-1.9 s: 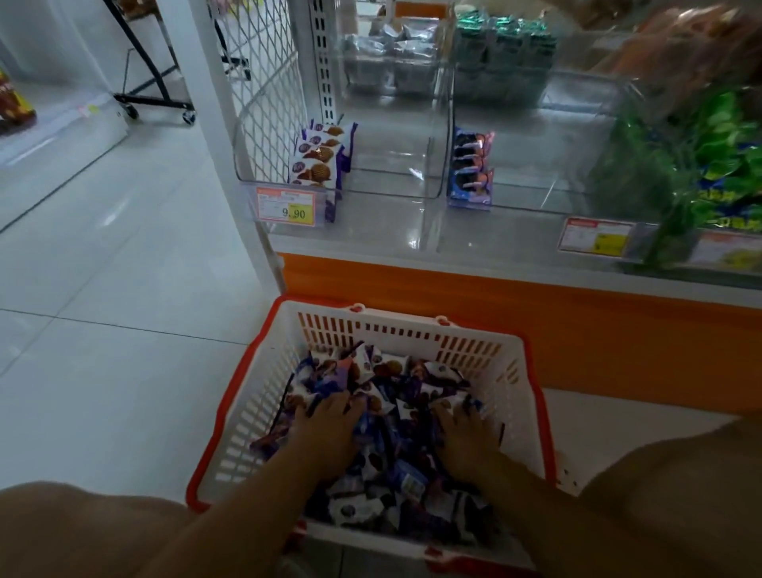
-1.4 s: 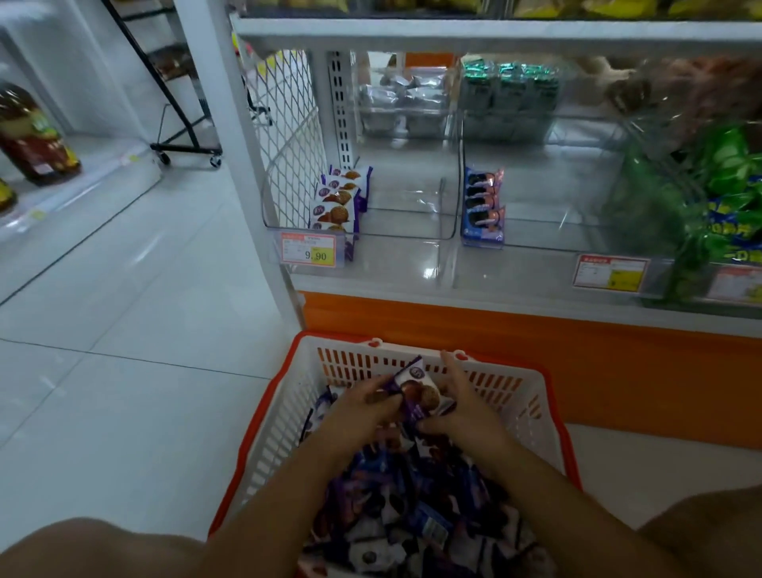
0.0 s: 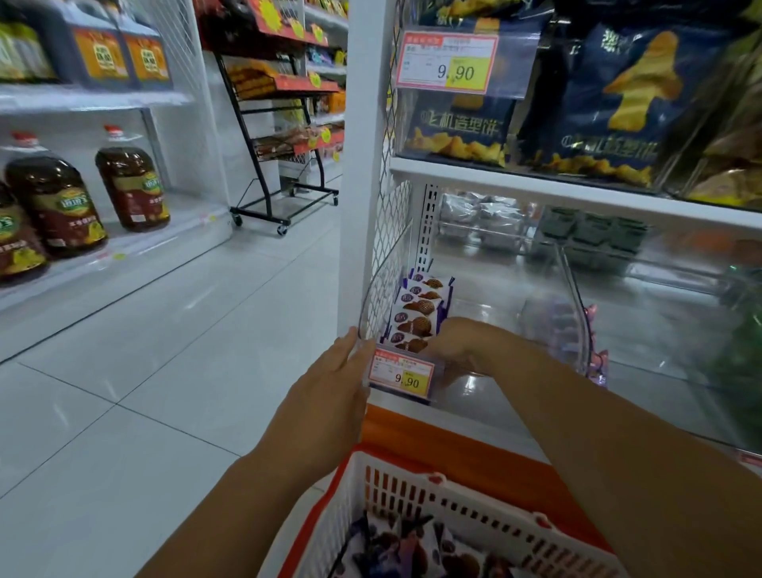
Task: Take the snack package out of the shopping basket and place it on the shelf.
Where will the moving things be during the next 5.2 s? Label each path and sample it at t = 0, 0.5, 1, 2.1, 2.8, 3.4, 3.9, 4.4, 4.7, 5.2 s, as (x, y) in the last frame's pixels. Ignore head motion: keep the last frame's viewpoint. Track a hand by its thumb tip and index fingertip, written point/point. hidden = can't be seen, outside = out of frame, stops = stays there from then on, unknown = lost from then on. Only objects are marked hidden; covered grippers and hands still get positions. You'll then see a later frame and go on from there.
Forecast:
white and purple cookie packet: (411, 358) (404, 372) (398, 385) stops
white and purple cookie packet: hidden hidden hidden outside (491, 325) (472, 298) stops
left hand: (390, 399)/(381, 323) (373, 393)/(371, 344) outside/(445, 566) outside (453, 359)/(448, 314) (396, 362)/(401, 311) (398, 385)/(402, 331) (453, 544)/(459, 520) outside outside/(463, 522)
right hand: (411, 371)/(416, 371) (447, 307)/(457, 298) outside outside/(493, 562) (505, 315)/(520, 293) (471, 291)/(474, 294) (480, 281)/(482, 281) (490, 490)/(480, 472) outside (459, 576)/(455, 554)

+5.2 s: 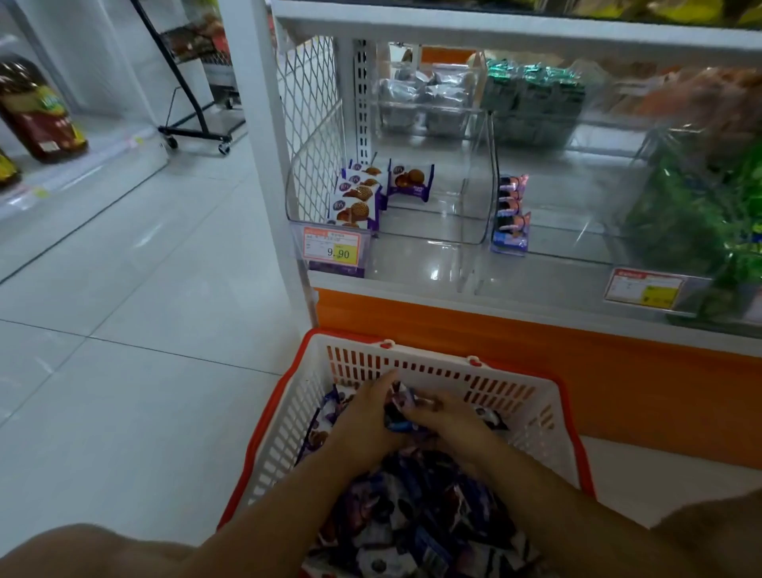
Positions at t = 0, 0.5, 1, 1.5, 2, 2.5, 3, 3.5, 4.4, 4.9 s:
blue and pink cookie packet: (401, 408) (424, 377) (439, 348) (564, 172) (511, 240) stops
blue and pink cookie packet: hidden hidden hidden hidden hidden hidden hidden hidden (438, 408) (431, 389)
left hand: (431, 436)/(406, 367) (413, 359)/(410, 350) (427, 350)/(429, 336) (472, 245)/(470, 185) (487, 269)/(481, 218) (479, 277)/(483, 219) (380, 471)/(374, 435) (369, 510)/(363, 471) (430, 403)/(427, 389) (422, 392)/(428, 385)
right hand: (401, 402)/(400, 391) (430, 366)/(420, 342) (445, 351)/(444, 335) (558, 178)/(584, 169) (518, 252)/(524, 247) (535, 196)/(560, 168) (446, 455)/(427, 430) (393, 506)/(403, 448) (439, 412)/(440, 400) (443, 397)/(442, 382)

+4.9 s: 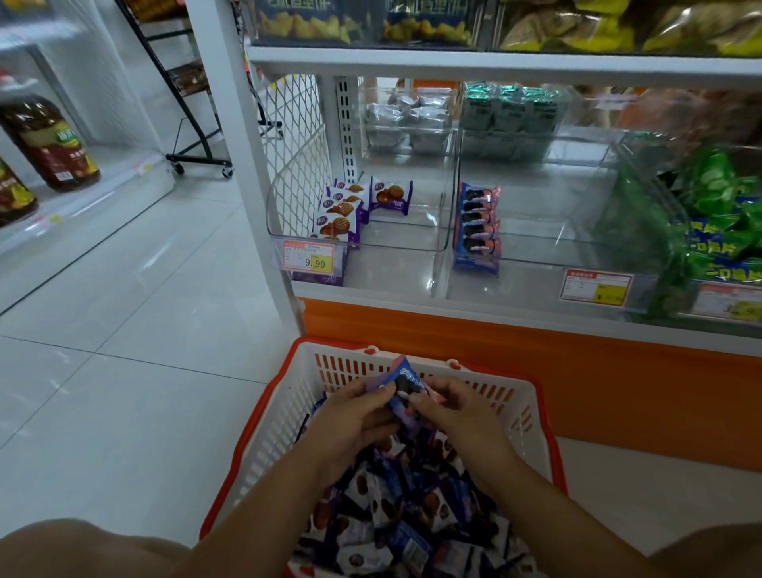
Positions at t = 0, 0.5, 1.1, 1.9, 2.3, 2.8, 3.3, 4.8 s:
blue and pink cookie packet: (405, 389) (458, 259) (479, 276) stops
blue and pink cookie packet: hidden hidden hidden hidden hidden (397, 463) (407, 398) (544, 173)
left hand: (393, 390)/(401, 385) (424, 272)/(426, 247) (412, 272)/(416, 228) (418, 322)/(425, 292) (378, 476)/(393, 438) (379, 473)/(391, 437) (402, 408)/(403, 395) (472, 210)/(465, 161)
right hand: (412, 394)/(413, 381) (476, 256)/(486, 238) (487, 273)/(498, 272) (487, 200)/(488, 216) (453, 460)/(444, 456) (391, 469)/(401, 464) (419, 402)/(411, 394) (539, 176)/(550, 178)

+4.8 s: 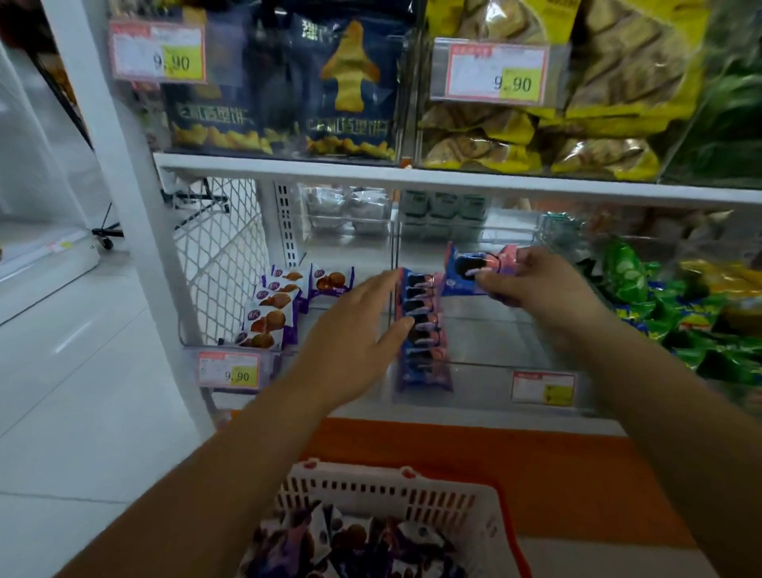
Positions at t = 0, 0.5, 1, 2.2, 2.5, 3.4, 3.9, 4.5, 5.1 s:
blue and pink cookie packet: (479, 269) (462, 284) (457, 287) stops
white and purple cookie packet: hidden hidden hidden hidden outside (332, 466) (341, 277) (338, 293) (340, 293)
left hand: (410, 315)/(400, 263) (405, 310)/(406, 262) (406, 312)/(407, 265) outside outside (307, 483)/(315, 464) (227, 362)/(227, 308) (227, 361)/(231, 312) (288, 559)/(302, 523)
right hand: (474, 275)/(485, 275) (460, 292)/(467, 284) (458, 288)/(474, 292) outside outside/(379, 574) (323, 479)/(331, 459) (331, 266)/(353, 266) (321, 293)/(333, 290) (333, 484)/(325, 473)

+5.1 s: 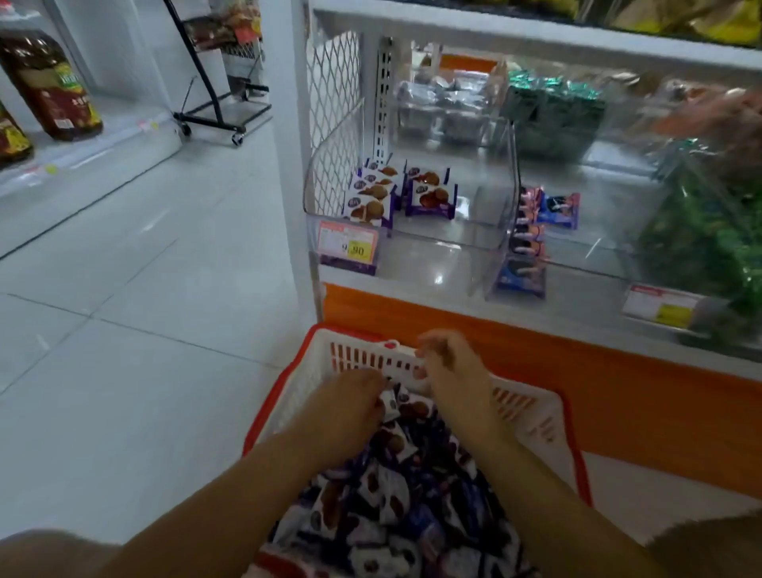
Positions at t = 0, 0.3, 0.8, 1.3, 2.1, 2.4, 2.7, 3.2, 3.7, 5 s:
white and purple cookie packet: hidden hidden (390, 468) (415, 421) (413, 401) (428, 410) (409, 393) (424, 251) (420, 214) (414, 208)
left hand: (382, 411)/(390, 389) (378, 503)/(378, 460) (368, 473)/(380, 465) (397, 415)/(406, 406) (408, 410)/(411, 393) (409, 411)/(410, 392) (406, 402)/(405, 389) (403, 248)/(400, 225) (352, 238)/(349, 182) (361, 356)/(372, 330)
right hand: (426, 362)/(417, 353) (415, 483)/(408, 439) (399, 458)/(397, 454) (423, 419)/(435, 405) (430, 401)/(415, 391) (416, 405)/(412, 387) (413, 409)/(414, 389) (435, 240)/(440, 233) (413, 211)/(430, 210) (427, 281)/(421, 270)

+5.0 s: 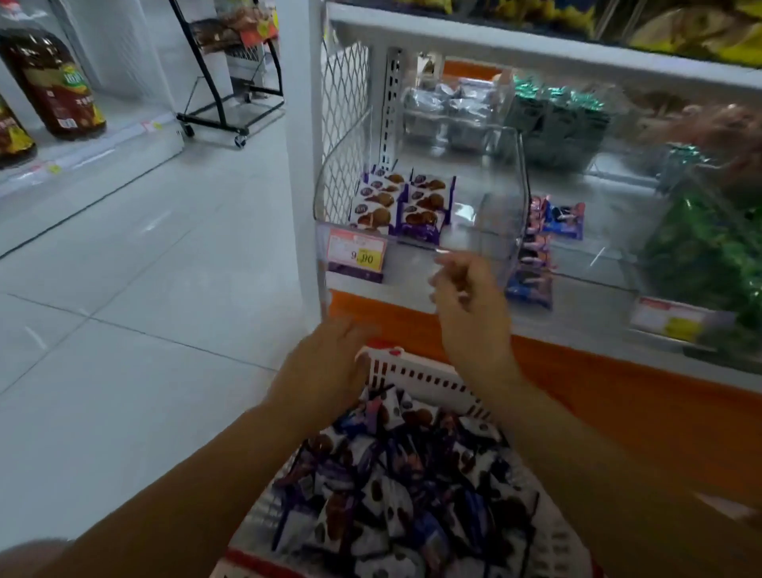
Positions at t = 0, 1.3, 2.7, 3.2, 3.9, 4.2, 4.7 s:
white and purple cookie packet: hidden (427, 449) (417, 235) stops
left hand: (369, 363)/(380, 337) (422, 469)/(418, 449) (364, 262)/(359, 201) (364, 263)/(358, 202) (380, 400)/(388, 377) (381, 523)/(381, 475) (386, 518)/(387, 471)
right hand: (437, 290)/(431, 279) (430, 442)/(420, 435) (412, 233)/(435, 220) (405, 237)/(427, 207) (435, 372)/(429, 358) (435, 503)/(424, 472) (416, 501)/(409, 486)

